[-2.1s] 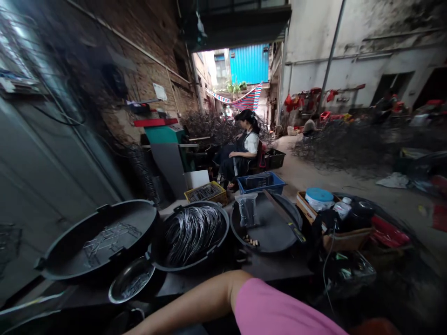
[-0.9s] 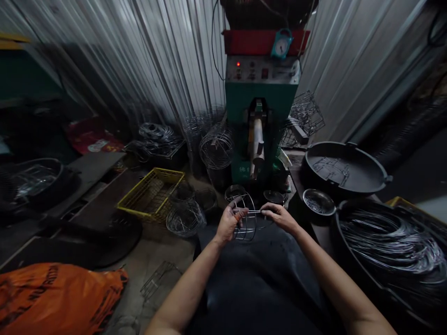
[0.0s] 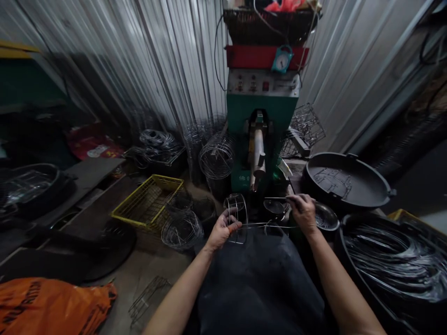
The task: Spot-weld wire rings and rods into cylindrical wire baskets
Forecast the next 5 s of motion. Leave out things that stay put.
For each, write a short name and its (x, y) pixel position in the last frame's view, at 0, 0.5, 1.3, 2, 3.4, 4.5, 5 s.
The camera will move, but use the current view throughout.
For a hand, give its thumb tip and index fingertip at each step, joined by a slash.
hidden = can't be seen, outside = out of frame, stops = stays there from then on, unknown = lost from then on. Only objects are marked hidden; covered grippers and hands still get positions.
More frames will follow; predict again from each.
cylindrical wire basket with hoop handle: (253, 218) (254, 211) (252, 204) (253, 201) stops
left hand: (241, 222)/(237, 209) (247, 212)/(243, 199) (250, 208)/(245, 195) (251, 202)/(246, 190) (251, 200)/(246, 189) (251, 201)/(247, 189) (249, 196)/(247, 189)
right hand: (289, 200)/(286, 198) (281, 201)/(278, 200) (272, 197)/(269, 198) (273, 194)/(270, 194) (284, 196)/(281, 195) (279, 200)/(280, 191) (272, 199)/(270, 199)

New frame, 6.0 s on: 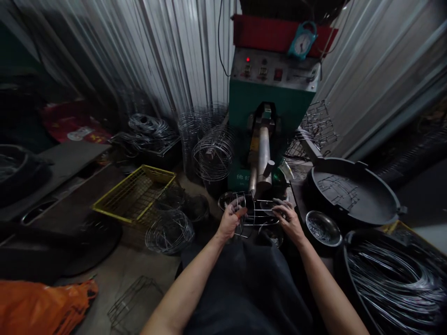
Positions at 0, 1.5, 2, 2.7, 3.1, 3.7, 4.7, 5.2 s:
cylindrical wire basket with hoop handle: (253, 214) (256, 214) (256, 224) (240, 248) (235, 249) (239, 239) (249, 211) (250, 209)
left hand: (247, 208)/(244, 198) (246, 220)/(243, 205) (239, 227)/(236, 213) (214, 231)/(218, 238) (208, 231)/(223, 233) (241, 254)/(235, 241) (254, 220)/(248, 214) (255, 216)/(248, 210)
right hand: (273, 211)/(271, 210) (283, 210)/(282, 207) (289, 229)/(285, 226) (279, 247)/(273, 230) (260, 243)/(254, 239) (263, 231)/(264, 233) (266, 202)/(267, 205) (265, 199)/(267, 202)

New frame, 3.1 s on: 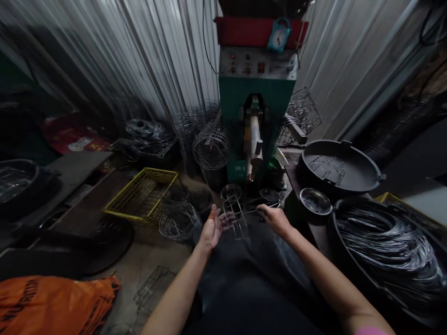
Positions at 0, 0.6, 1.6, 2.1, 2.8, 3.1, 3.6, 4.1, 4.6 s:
cylindrical wire basket with hoop handle: (239, 220) (241, 210) (248, 189) (249, 187) (253, 190) stops
left hand: (215, 206)/(227, 209) (244, 220)/(239, 212) (253, 195)/(247, 192) (253, 192)/(247, 188) (249, 189)/(246, 189) (249, 186)/(245, 188) (246, 182)/(244, 185) stops
right hand: (259, 213)/(254, 210) (260, 201)/(262, 204) (261, 180)/(263, 183) (260, 178)/(263, 181) (266, 186)/(267, 184) (263, 183)/(264, 183) (261, 179)/(262, 180) stops

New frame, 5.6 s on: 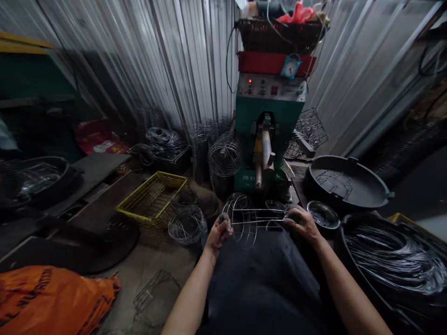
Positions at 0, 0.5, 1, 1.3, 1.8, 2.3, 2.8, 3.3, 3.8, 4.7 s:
cylindrical wire basket with hoop handle: (251, 220) (253, 206) (256, 196) (256, 196) (257, 198) (260, 220) (257, 221) (257, 218) (256, 222) (256, 245)
left hand: (227, 221)/(227, 220) (257, 211)/(253, 212) (259, 198)/(256, 199) (260, 197)/(256, 198) (258, 199)/(254, 200) (245, 211)/(241, 216) (248, 215)/(243, 215) (232, 213)/(231, 215) (229, 214)/(232, 216) (252, 201)/(255, 198)
right hand: (284, 221)/(288, 219) (271, 201)/(272, 204) (272, 188)/(273, 190) (271, 187)/(273, 190) (273, 189)/(274, 191) (289, 201)/(285, 200) (278, 204)/(276, 197) (287, 205)/(285, 204) (287, 204)/(284, 206) (274, 204)/(269, 201)

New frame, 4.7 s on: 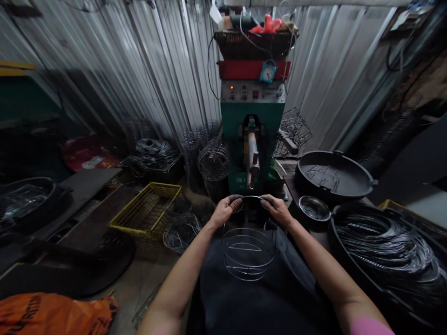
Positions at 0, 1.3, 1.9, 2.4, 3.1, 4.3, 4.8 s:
cylindrical wire basket with hoop handle: (248, 242) (252, 235) (252, 235) (253, 233) (252, 232) (240, 235) (238, 240)
left hand: (241, 200)/(244, 197) (242, 194)/(244, 188) (243, 193)/(245, 191) unknown
right hand: (262, 201)/(258, 199) (259, 193)/(254, 190) (258, 192)/(254, 192) (258, 190)/(256, 192) (260, 188)/(262, 196) (262, 199)/(260, 203) (310, 211)/(311, 214)

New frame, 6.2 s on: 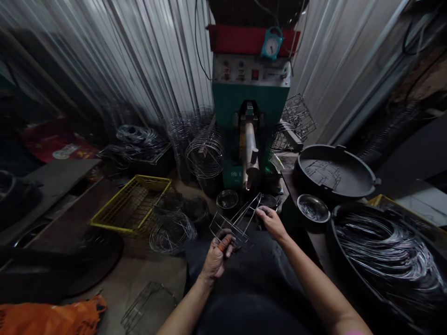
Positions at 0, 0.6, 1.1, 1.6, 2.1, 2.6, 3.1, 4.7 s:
cylindrical wire basket with hoop handle: (235, 226) (234, 215) (234, 213) (233, 210) (230, 208) (241, 200) (244, 201) (243, 240)
small wire hook: (256, 210) (253, 196) (252, 191) hidden hidden hidden hidden hidden
left hand: (231, 236)/(230, 231) (230, 220)/(230, 219) (233, 213)/(232, 212) (232, 213)/(230, 211) (229, 209)/(227, 207) (241, 192)/(237, 192) (240, 190)/(238, 191) unknown
right hand: (256, 209)/(258, 217) (254, 196)/(255, 203) (254, 191)/(255, 197) (251, 212)/(248, 211) (248, 218)/(246, 218) (256, 201)/(255, 202) (257, 198)/(256, 199) (258, 208)/(254, 206)

